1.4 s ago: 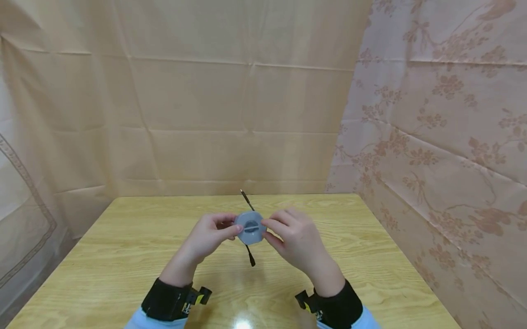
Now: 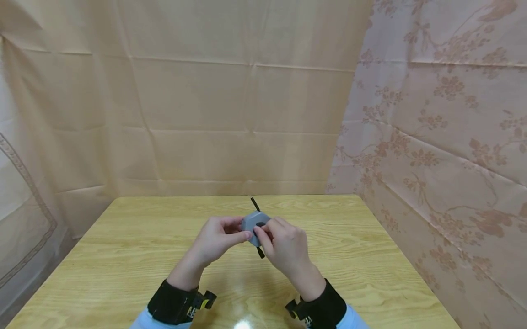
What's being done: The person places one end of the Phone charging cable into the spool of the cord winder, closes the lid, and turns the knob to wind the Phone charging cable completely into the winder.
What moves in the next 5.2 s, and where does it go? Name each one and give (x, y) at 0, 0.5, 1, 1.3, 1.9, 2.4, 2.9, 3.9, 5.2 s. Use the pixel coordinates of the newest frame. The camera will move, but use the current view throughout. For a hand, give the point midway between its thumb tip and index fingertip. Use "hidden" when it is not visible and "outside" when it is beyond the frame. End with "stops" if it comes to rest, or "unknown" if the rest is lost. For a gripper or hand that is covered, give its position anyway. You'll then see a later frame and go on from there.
gray cord winder: (256, 228) (251, 227) (250, 227) (252, 231) (253, 239) (253, 235) (256, 229) (252, 222) (244, 241)
black phone charging cable: (261, 252) (254, 252) (249, 253) (251, 257) (250, 266) (256, 260) (258, 252) (251, 244) (233, 260)
left hand: (253, 228) (247, 225) (243, 225) (245, 228) (250, 236) (250, 236) (255, 231) (247, 222) (238, 235)
right hand: (261, 233) (257, 229) (277, 217) (276, 224) (257, 241) (259, 238) (264, 235) (269, 216) (269, 226)

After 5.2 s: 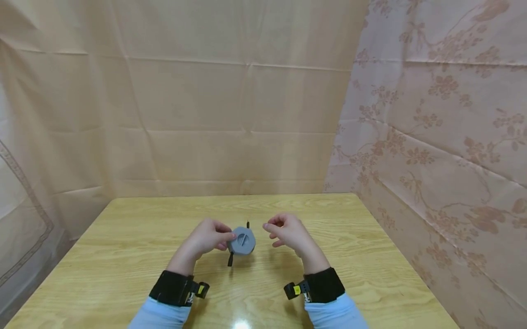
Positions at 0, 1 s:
gray cord winder: (242, 240) (242, 260)
black phone charging cable: (231, 260) (229, 276)
left hand: (236, 235) (234, 255)
right hand: (266, 225) (262, 246)

